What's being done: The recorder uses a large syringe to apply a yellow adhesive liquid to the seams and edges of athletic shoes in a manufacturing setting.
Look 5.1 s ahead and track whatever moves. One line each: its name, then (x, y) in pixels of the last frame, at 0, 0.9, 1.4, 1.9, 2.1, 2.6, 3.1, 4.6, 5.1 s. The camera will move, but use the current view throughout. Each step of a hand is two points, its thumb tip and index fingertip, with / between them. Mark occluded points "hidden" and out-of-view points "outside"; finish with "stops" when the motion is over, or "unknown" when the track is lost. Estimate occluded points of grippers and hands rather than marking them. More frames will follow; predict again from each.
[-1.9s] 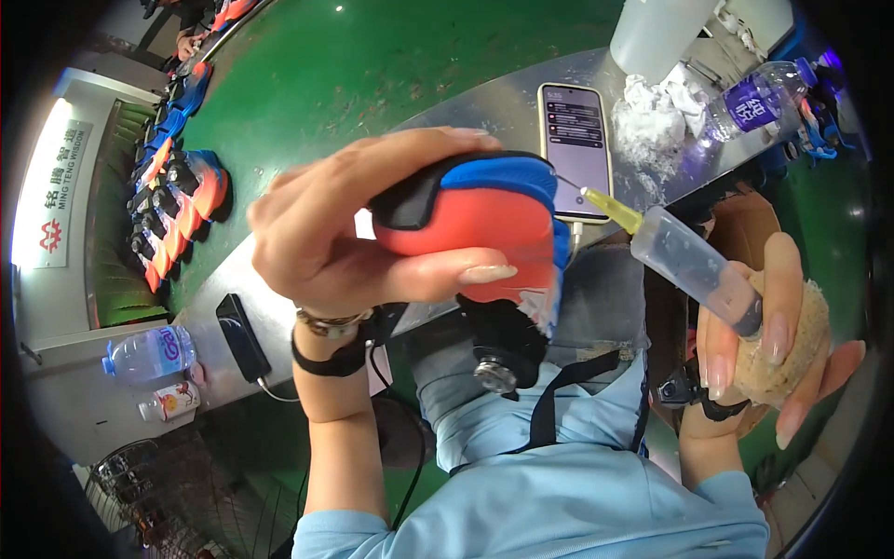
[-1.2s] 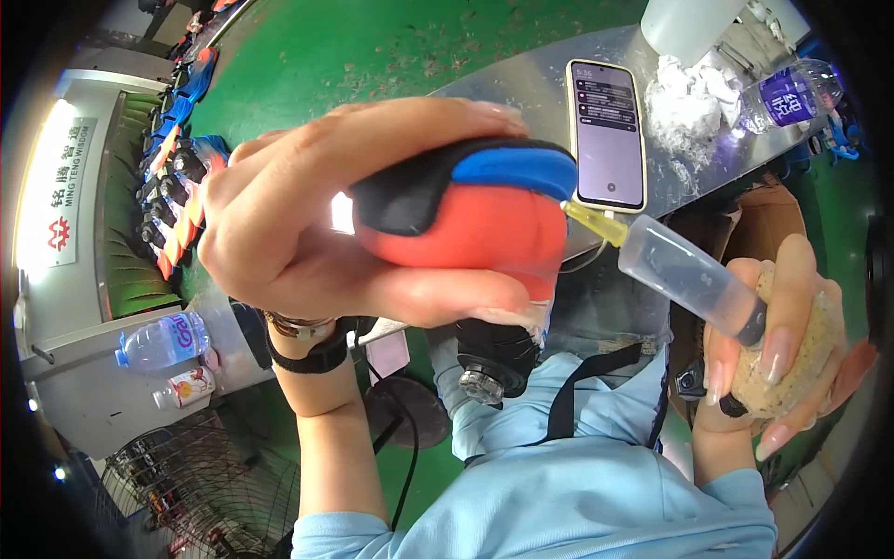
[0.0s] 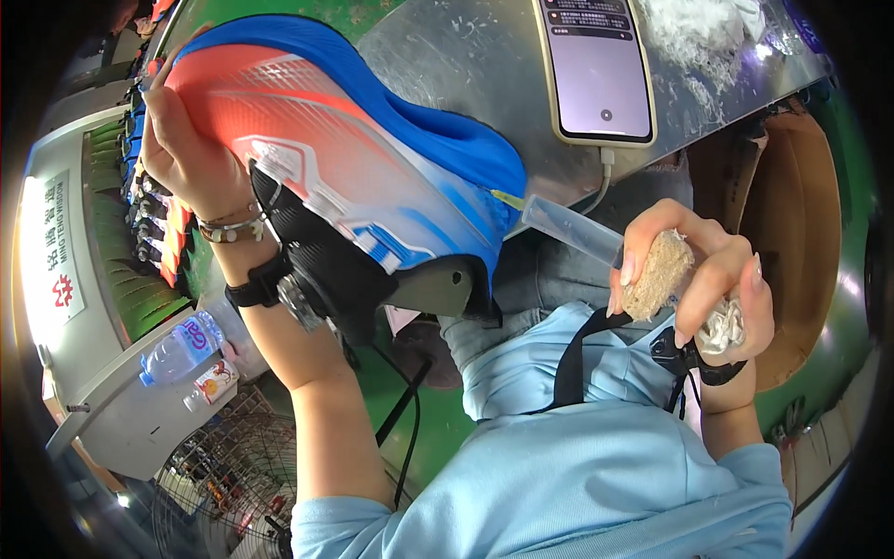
large syringe with yellow needle and tan collar: (594, 239) (548, 186) (538, 261) (609, 304) (672, 316) (741, 297) (707, 287) (776, 106) (781, 219)
coral and blue athletic shoe: (356, 175) (364, 171) (422, 241) (435, 246) (443, 225) (468, 204) (452, 154) (184, 167) (180, 182)
left hand: (143, 95)/(190, 54) (250, 241)/(275, 235) (419, 345)/(424, 295) (484, 346)/(515, 261) (528, 299)/(550, 210) (571, 228)/(581, 114) (543, 130)/(577, 82) (193, 180)/(209, 177) (773, 195)/(738, 169)
right hand: (778, 256)/(680, 346) (691, 261)/(626, 267) (666, 331)/(658, 260) (775, 361)/(679, 438) (823, 436)/(711, 489) (802, 474)/(744, 480) (730, 540)/(657, 477) (801, 211)/(759, 207) (772, 348)/(766, 350)

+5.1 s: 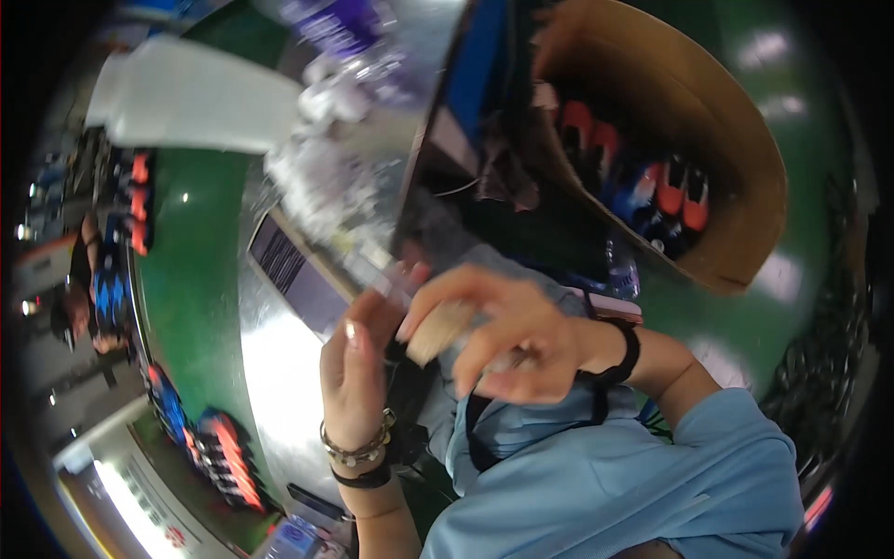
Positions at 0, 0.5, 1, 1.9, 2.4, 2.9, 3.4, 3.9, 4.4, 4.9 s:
large syringe with yellow needle and tan collar: (405, 296) (466, 130) (451, 178) (458, 185) (461, 189) (486, 271) (346, 540) (365, 557) (305, 503) (284, 289)
coral and blue athletic shoe with round tag: hidden (548, 122) (548, 122) (537, 132) (572, 135) (697, 111) (328, 483) (269, 452) (234, 459) (234, 459)
coral and blue athletic shoe: (574, 133) (574, 133) (574, 133) (571, 143) (599, 138) (704, 209) (508, 338) (276, 439) (255, 498) (255, 441)
left hand: (345, 329)/(385, 280) (477, 113)/(484, 130) (448, 185)/(459, 164) (451, 183)/(457, 167) (439, 185)/(465, 168) (533, 282)/(537, 242) (354, 542)/(342, 518) (368, 555)/(356, 537) (297, 525)/(290, 488) (248, 436)/(209, 439)
right hand: (481, 384)/(480, 389) (599, 159)/(588, 159) (580, 168)/(585, 176) (544, 172)/(553, 183) (583, 167)/(582, 171) (713, 167)/(715, 174) (479, 518)/(457, 504) (295, 446)/(287, 425) (403, 522)/(367, 552) (356, 372)/(307, 285)

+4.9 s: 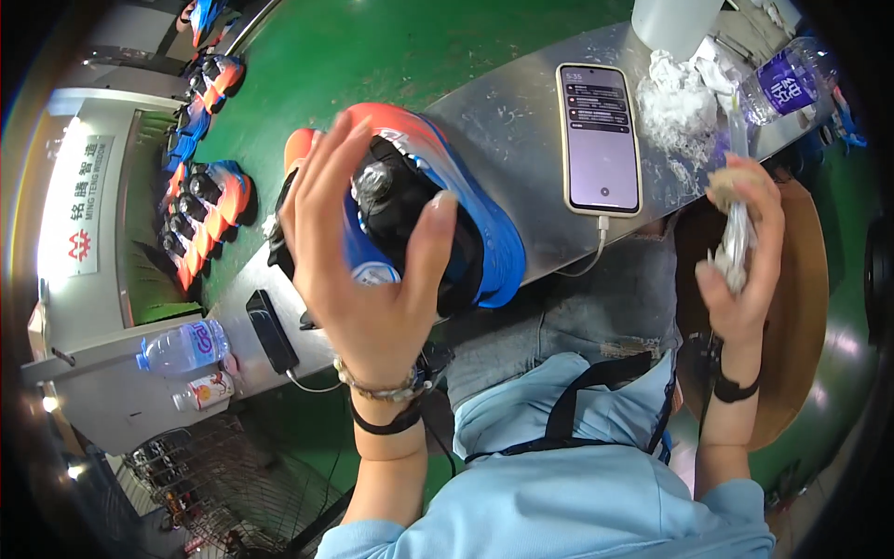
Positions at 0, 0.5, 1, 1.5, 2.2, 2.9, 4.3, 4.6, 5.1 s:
large syringe with yellow needle and tan collar: (738, 161) (718, 161) (720, 188) (743, 190) (745, 195) (742, 192) (710, 168) (712, 182) (552, 338)
coral and blue athletic shoe with round tag: (296, 196) (296, 196) (296, 196) (296, 196) (296, 196) (296, 196) (393, 362) (385, 339) (393, 327)
coral and blue athletic shoe: (426, 210) (432, 229) (451, 258) (553, 338) (554, 305) (454, 180) (471, 188) stops
left hand: (433, 194)/(364, 136) (397, 287)/(365, 268) (450, 392)/(367, 413) (485, 453)/(522, 463) (492, 442)/(537, 458) (480, 193)/(439, 132) (385, 438)/(398, 444) (369, 399)/(393, 414) (357, 368)/(374, 366)
right hand: (701, 263)/(738, 177) (746, 244)/(732, 174) (767, 278)/(738, 199) (782, 280)/(761, 202) (775, 280)/(761, 207) (769, 272)/(761, 199) (745, 227)/(732, 170) (788, 238)/(743, 174) (678, 473)/(595, 412)

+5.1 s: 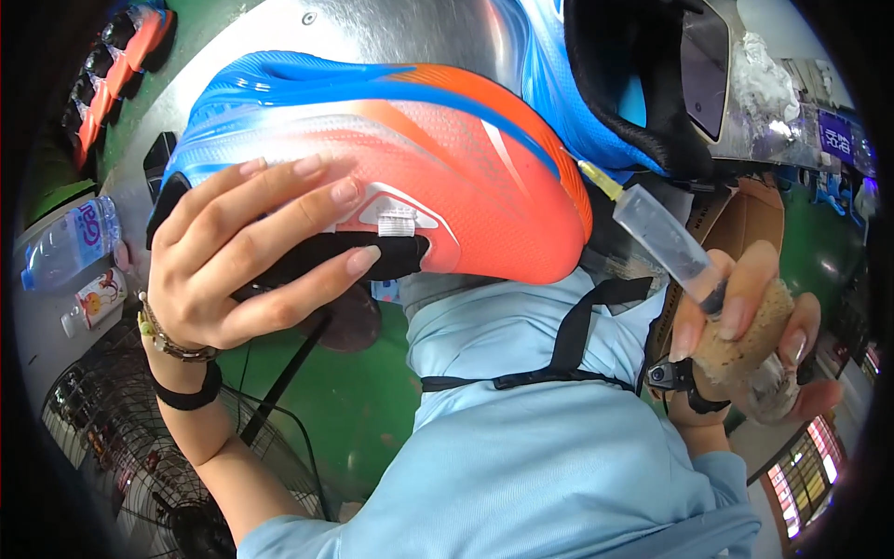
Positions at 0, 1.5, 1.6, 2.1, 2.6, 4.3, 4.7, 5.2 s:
large syringe with yellow needle and tan collar: (677, 254) (659, 262) (663, 268) (659, 301) (660, 304) (792, 165) (809, 179) (826, 194)
coral and blue athletic shoe with round tag: (384, 182) (391, 170) (393, 164) (393, 164) (386, 155) outside hidden outside
left hand: (305, 252)/(345, 251) (316, 263)/(327, 220) (321, 265)/(331, 212) (322, 247)/(353, 202) (311, 247)/(345, 188) unknown
right hand: (809, 439)/(781, 373) (818, 395)/(736, 420) (815, 398)/(727, 430) (791, 419)/(702, 444) (750, 459)/(694, 444) (806, 233)/(781, 200) (814, 218)/(797, 190) (824, 269)/(814, 235)

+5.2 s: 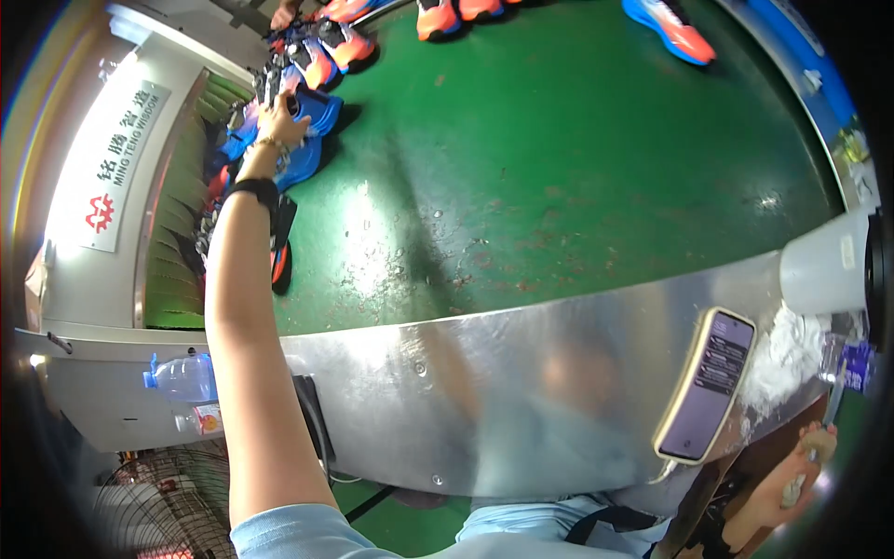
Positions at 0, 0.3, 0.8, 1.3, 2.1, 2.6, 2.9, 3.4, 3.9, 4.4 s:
large syringe with yellow needle and tan collar: (831, 412) (788, 408) (776, 490) (792, 425) (776, 412) (774, 410) (776, 420) (792, 480) outside (368, 555)
coral and blue athletic shoe with round tag: (286, 157) (256, 181) stops
coral and blue athletic shoe: (304, 112) (283, 122) stops
coral and blue athletic shoe: hidden hidden (721, 490) (721, 490) (702, 486) (708, 485) (710, 492) (769, 486) outside (482, 394)
coral and blue athletic shoe: hidden hidden (720, 513) (720, 513) (695, 510) (705, 509) (712, 512) (737, 520) outside (595, 419)
left hand: (296, 121)/(279, 94) (382, 202)/(389, 150) (788, 465)/(777, 442) (792, 425)/(795, 420) (770, 412)/(778, 408) (770, 408)/(776, 405) (768, 423)/(777, 418) (787, 492)/(791, 479) outside/(377, 555) (364, 556)/(364, 546)
right hand: (811, 483)/(806, 460) (792, 465)/(773, 446) (735, 557)/(742, 552) (746, 481)/(745, 479) (708, 495)/(721, 483) (704, 503)/(718, 488) (696, 516)/(708, 504) (753, 528)/(768, 519) unknown

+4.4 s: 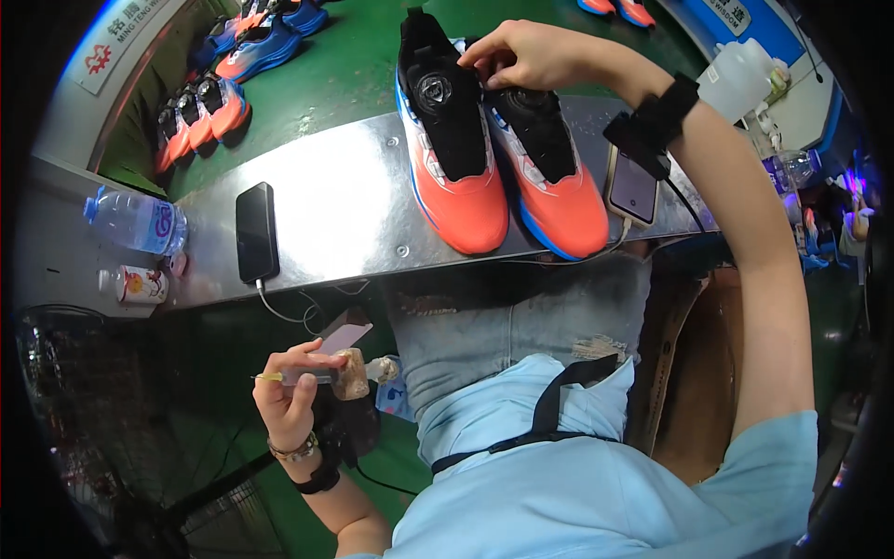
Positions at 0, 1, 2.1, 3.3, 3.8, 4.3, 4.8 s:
large syringe with yellow needle and tan collar: (314, 373) (705, 268) (732, 224) (721, 189) (725, 226) (723, 227) (719, 217)
coral and blue athletic shoe: (450, 147) (558, 141) (558, 141) (558, 141) (558, 141) (558, 141) (454, 186)
coral and blue athletic shoe: (545, 168) (585, 160) (538, 174) (543, 171) (538, 161) (561, 163) (561, 163)
left hand: (310, 372)/(310, 358) (696, 240)/(685, 224) (515, 192)/(523, 136) (510, 198)/(522, 131) (511, 186)/(535, 139) (426, 172)/(363, 109) (454, 208)/(384, 171)
right hand: (488, 88)/(464, 73) (673, 350)/(704, 301) (782, 259)/(743, 218) (786, 255)/(754, 194) (777, 279)/(752, 231) (773, 278)/(751, 232) (760, 252)/(743, 217)

